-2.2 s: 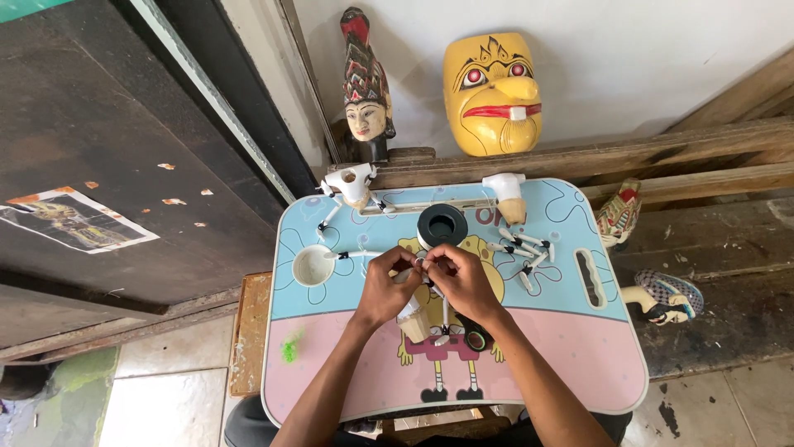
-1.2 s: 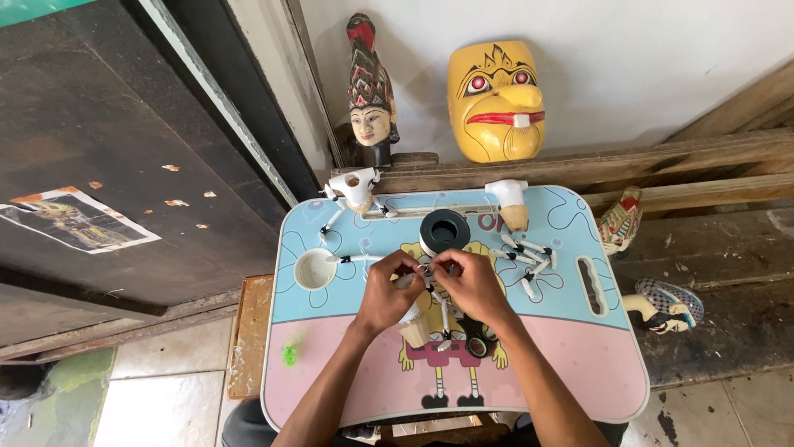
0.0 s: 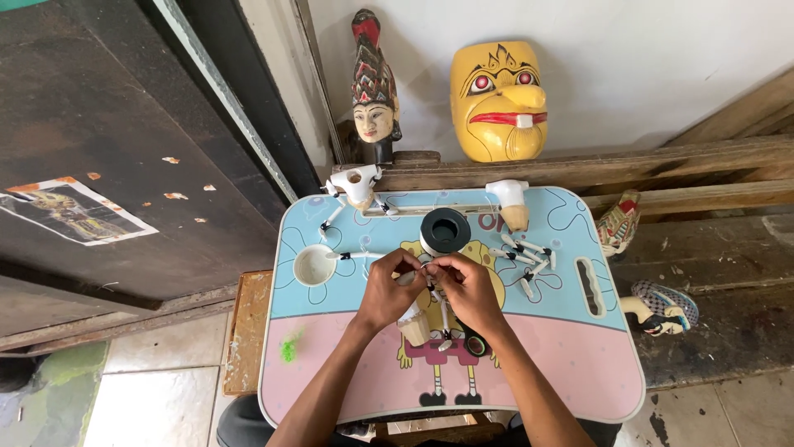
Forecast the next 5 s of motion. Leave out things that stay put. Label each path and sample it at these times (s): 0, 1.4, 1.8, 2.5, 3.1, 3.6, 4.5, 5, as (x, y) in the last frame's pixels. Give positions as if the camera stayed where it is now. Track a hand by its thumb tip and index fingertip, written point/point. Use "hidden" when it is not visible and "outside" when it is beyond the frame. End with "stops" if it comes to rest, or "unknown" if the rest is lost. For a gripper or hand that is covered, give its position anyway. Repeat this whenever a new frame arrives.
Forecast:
right hand: (432, 271)/(427, 268) (448, 269)/(443, 264) (455, 265)/(449, 261) (436, 275)/(430, 268) (435, 277)/(431, 271) (437, 273)/(432, 268) (445, 267)/(439, 265) (441, 275)/(431, 254)

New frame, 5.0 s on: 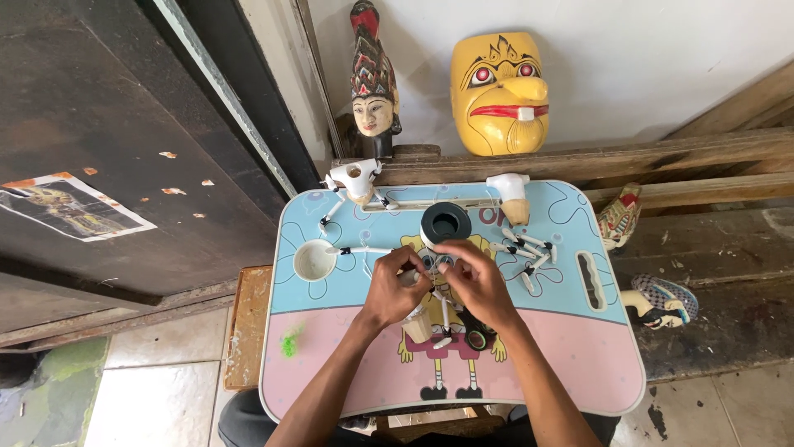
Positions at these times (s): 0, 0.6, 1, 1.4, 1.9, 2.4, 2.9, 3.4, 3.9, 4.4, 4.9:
white and wood puppet torso: (416, 320) (416, 321) (407, 306) stops
white jointed puppet arm: (444, 313) (445, 315) (437, 292) (437, 285) (422, 266) (424, 273) (436, 293) (436, 294) (433, 293) (430, 293) hidden
black-handled scissors: (471, 330) (471, 330) (471, 330) (471, 330) (471, 330) (473, 328) (474, 325) (476, 327) (458, 320) (445, 290) (444, 287)
left hand: (422, 278)/(423, 276) (424, 276)/(424, 276) (407, 255)/(407, 255) (413, 250)/(413, 254) stops
right hand: (442, 269)/(432, 248) (437, 265)/(431, 264) (456, 285)/(459, 284) (450, 287)/(448, 285) (419, 280)/(423, 271) (423, 274)/(426, 269) (470, 337)/(480, 316) (478, 350)/(490, 325) (459, 339)/(446, 297) (439, 288)/(444, 306) (441, 285)/(450, 304)

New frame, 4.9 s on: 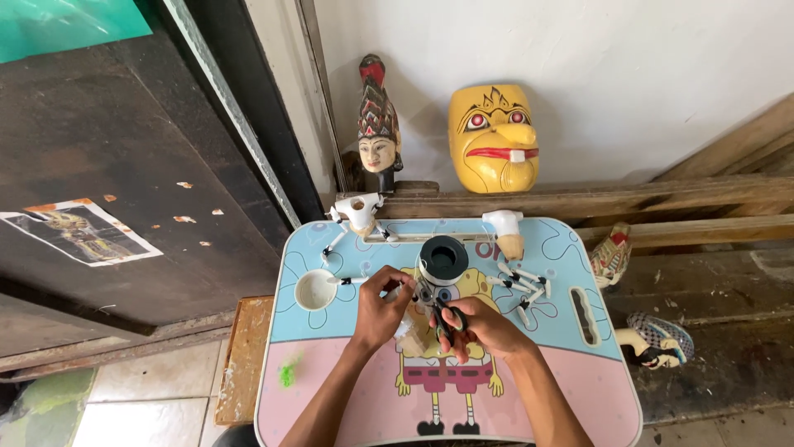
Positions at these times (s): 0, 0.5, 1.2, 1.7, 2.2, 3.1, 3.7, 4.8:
right hand: (437, 312)/(446, 332) (436, 313)/(445, 331) (435, 320)/(439, 333) (441, 313)/(444, 330) (443, 314)/(448, 330) (447, 314)/(451, 333) stops

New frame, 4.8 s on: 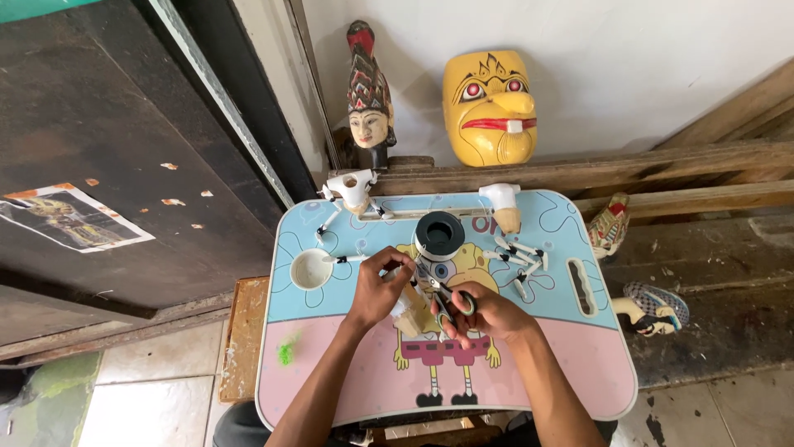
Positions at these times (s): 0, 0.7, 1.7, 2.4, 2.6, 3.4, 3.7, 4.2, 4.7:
black-handled scissors: (444, 297) (444, 296) (442, 294) (468, 310) (465, 312) (454, 326) stops
right hand: (450, 293)/(442, 315) (450, 293)/(451, 312) (453, 290)/(457, 306) (474, 325)/(477, 306) (471, 326)/(474, 298) (414, 280)/(411, 271) (416, 285)/(416, 282) (413, 276)/(410, 270) (427, 284)/(434, 286)

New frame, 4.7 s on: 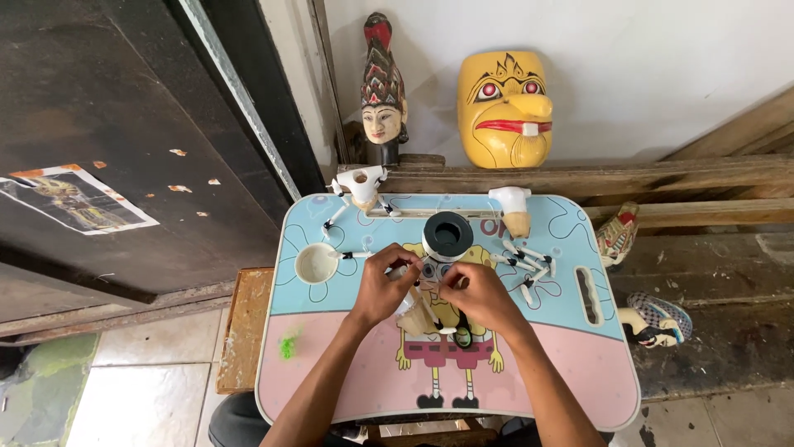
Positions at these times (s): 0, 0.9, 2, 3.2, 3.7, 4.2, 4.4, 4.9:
white jointed puppet arm: (432, 314) (442, 297) (448, 292) hidden hidden hidden hidden hidden
right hand: (434, 286)/(441, 289) (438, 260)/(437, 257) (443, 249)/(438, 256) (423, 279)/(423, 274) (428, 269)/(429, 263) (429, 268)/(427, 260) (433, 264)/(428, 257) (433, 258)/(429, 250)

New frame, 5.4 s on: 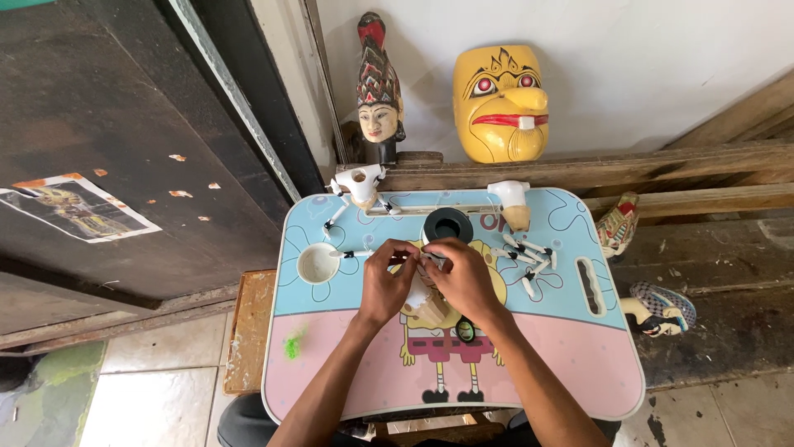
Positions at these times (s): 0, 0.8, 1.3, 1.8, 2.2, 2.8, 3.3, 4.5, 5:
left hand: (415, 253)/(417, 252) (417, 254)/(418, 253) (420, 257)/(421, 254) (422, 259)/(419, 255) (418, 259)/(419, 257) (411, 253)/(411, 253) (413, 252)/(410, 252) (403, 254)/(403, 254) (400, 253)/(400, 253)

